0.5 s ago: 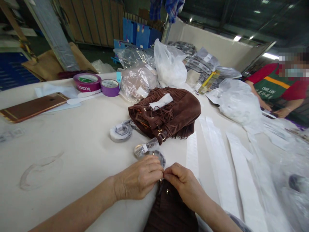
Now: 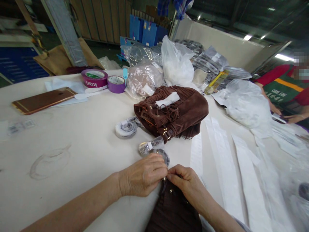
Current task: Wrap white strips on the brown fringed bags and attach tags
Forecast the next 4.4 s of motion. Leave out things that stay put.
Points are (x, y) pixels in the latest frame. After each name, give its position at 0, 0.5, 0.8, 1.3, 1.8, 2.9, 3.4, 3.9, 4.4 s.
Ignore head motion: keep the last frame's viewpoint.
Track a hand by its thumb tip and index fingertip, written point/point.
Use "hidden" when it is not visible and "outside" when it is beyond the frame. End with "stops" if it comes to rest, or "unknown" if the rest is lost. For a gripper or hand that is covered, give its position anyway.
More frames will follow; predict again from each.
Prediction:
dark brown fringed bag with white strip: (181, 217) (180, 218) (181, 218) (179, 218) (176, 224) (183, 218) (196, 223) stops
plastic-sleeved hang tag with white string: hidden hidden hidden (200, 184) (200, 195) (175, 180) (187, 178) (163, 215) (153, 210)
left hand: (159, 177)/(166, 182) (155, 179)/(158, 186) (157, 186)/(158, 192) (153, 184)/(156, 193) (139, 192)/(139, 208) (158, 189)/(155, 194) (158, 186)/(155, 188) outside/(150, 230) unknown
right hand: (167, 174)/(165, 180) (165, 179)/(166, 185) (164, 180)/(164, 187) (164, 178)/(161, 184) (163, 188)/(155, 183) (174, 180)/(170, 181) (186, 183)/(187, 185) (159, 215)/(163, 218) (151, 219)/outside

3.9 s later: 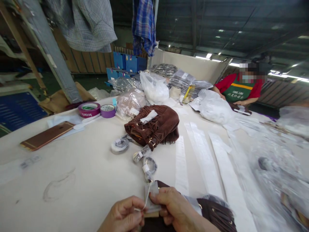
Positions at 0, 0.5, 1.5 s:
plastic-sleeved hang tag with white string: (153, 198) (146, 198) (110, 181)
right hand: (150, 198)/(154, 203) (145, 203)/(144, 219) (155, 203)/(152, 190)

